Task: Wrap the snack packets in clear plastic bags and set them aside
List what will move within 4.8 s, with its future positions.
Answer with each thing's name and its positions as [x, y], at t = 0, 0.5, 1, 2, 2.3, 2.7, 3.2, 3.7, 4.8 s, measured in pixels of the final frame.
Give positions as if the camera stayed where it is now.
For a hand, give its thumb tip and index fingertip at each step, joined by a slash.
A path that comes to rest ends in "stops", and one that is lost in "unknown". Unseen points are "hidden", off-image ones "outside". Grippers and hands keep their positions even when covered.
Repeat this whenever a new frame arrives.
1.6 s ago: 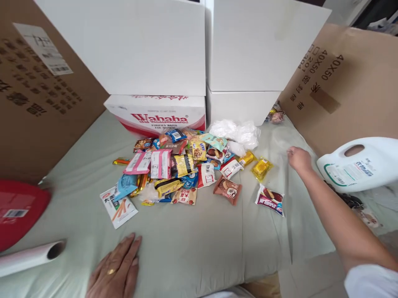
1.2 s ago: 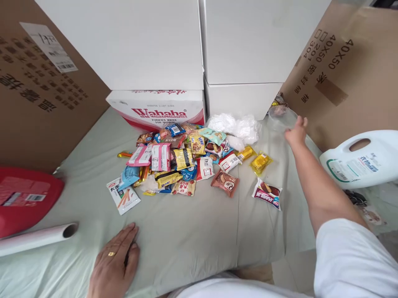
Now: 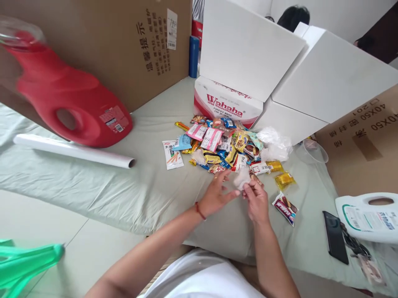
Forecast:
clear plastic sheet: [240, 178] [292, 164] [231, 177] [234, 190] [237, 186] [234, 185] [230, 181] [234, 179] [240, 184]
left hand: [236, 189]/[232, 177] [228, 173]/[227, 176] [230, 177]/[228, 176] [235, 191]/[232, 173] [233, 182]/[223, 169] [239, 189]/[237, 183] [229, 174]/[225, 178] [234, 180]/[229, 178] [231, 176]/[229, 182]
right hand: [247, 184]/[248, 186] [302, 180]/[304, 181] [252, 184]/[251, 180] [242, 180]/[240, 182] [247, 178]/[246, 182] [237, 178]/[235, 181] [238, 190]/[239, 189] [233, 188]/[232, 189] [240, 191]/[249, 181]

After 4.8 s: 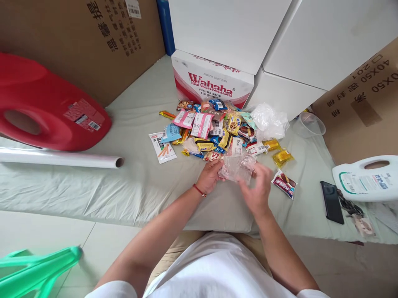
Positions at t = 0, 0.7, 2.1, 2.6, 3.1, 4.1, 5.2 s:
clear plastic sheet: [236, 168] [231, 181] [228, 181] [218, 183] [219, 197] [237, 200] [228, 198]
left hand: [226, 161]/[225, 167] [228, 166]/[226, 174] [200, 180]/[195, 183] [186, 177]/[181, 179] [188, 178]/[180, 170] [221, 173]/[218, 177] [210, 171]/[211, 173]
right hand: [237, 175]/[245, 163] [236, 173]/[234, 171] [255, 189]/[253, 187] [242, 181]/[242, 182] [254, 185]/[252, 186] [239, 182]/[237, 182] [217, 180]/[213, 180]

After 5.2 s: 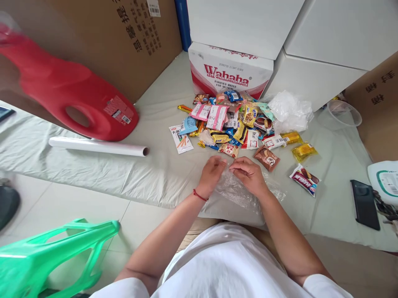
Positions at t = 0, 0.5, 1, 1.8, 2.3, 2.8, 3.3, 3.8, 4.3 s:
clear plastic sheet: [243, 189] [227, 174] [225, 185] [229, 192] [237, 192] [235, 189] [233, 188] [229, 191] [229, 191]
yellow snack packet with black stripe: [241, 133] [241, 133] [241, 133] [241, 133] [241, 133] [241, 133] [241, 133] [241, 129] [228, 168]
left hand: [225, 162]/[226, 163] [196, 162]/[194, 165] [205, 186]/[202, 186] [192, 171]/[191, 174] [208, 184]/[214, 183] [219, 164]/[212, 168] [218, 173]/[221, 167] [216, 166]/[216, 155] [215, 165]/[216, 153]
right hand: [231, 170]/[228, 170] [249, 193]/[241, 192] [230, 176]/[229, 171] [260, 182]/[261, 186] [260, 188]/[260, 191] [251, 159]/[250, 161] [256, 159]/[255, 161] [240, 133]/[247, 132] [239, 175]/[229, 167]

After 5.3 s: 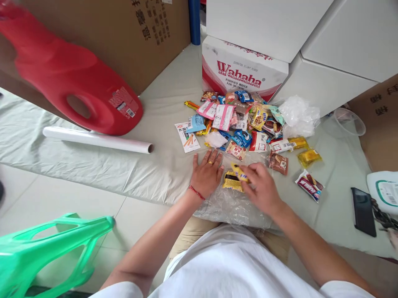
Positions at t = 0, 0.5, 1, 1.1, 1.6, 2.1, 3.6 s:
clear plastic sheet: [235, 197] [235, 197] [235, 189] [234, 188] [235, 176] [236, 174] [227, 180]
yellow snack packet with black stripe: [240, 172] [236, 177] [245, 178] [245, 178] [245, 178] [245, 178] [235, 178]
left hand: [223, 167]/[223, 154] [221, 165]/[221, 154] [210, 212]/[219, 200] [206, 222]/[215, 208] [203, 158]/[197, 158] [236, 189]/[243, 181] [189, 168]/[189, 163]
right hand: [242, 179]/[236, 166] [234, 186]/[232, 173] [253, 234]/[248, 217] [257, 225]/[248, 218] [266, 176]/[262, 176] [241, 155]/[240, 147] [241, 185]/[226, 181]

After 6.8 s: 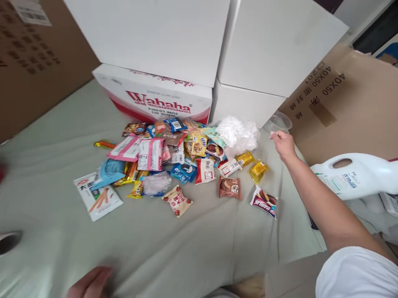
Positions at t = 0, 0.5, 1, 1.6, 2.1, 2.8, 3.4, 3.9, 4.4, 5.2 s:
clear plastic sheet: hidden [243, 131] [187, 228] [185, 243] [179, 223] [174, 231] [185, 241] [181, 241] [180, 245] [194, 240]
right hand: [272, 132]/[272, 138] [246, 124]/[246, 124] [193, 230]/[202, 223] [184, 255]/[191, 233] [220, 225]/[222, 223] [194, 230]/[194, 224] [191, 217]/[192, 215] [198, 216]/[198, 215] [207, 224]/[207, 223] [228, 218]/[226, 214]

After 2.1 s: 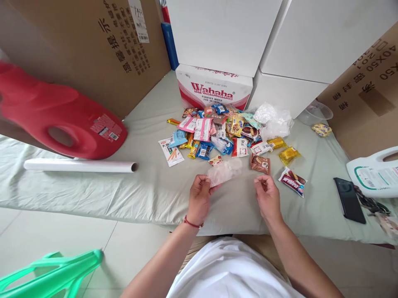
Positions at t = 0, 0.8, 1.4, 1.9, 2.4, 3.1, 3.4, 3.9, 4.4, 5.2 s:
clear plastic sheet: [224, 172] [219, 178] [226, 186] [223, 187] [222, 188] [232, 188] [229, 187] [227, 194] [218, 189] [226, 202]
right hand: [253, 180]/[253, 182] [234, 179]/[232, 179] [231, 172]/[230, 173] [236, 172]/[234, 175] [243, 179]/[241, 181] [259, 179]/[257, 179] [260, 177]/[258, 178] [257, 189]/[253, 176] [237, 198]/[233, 201] [259, 196]/[262, 200]

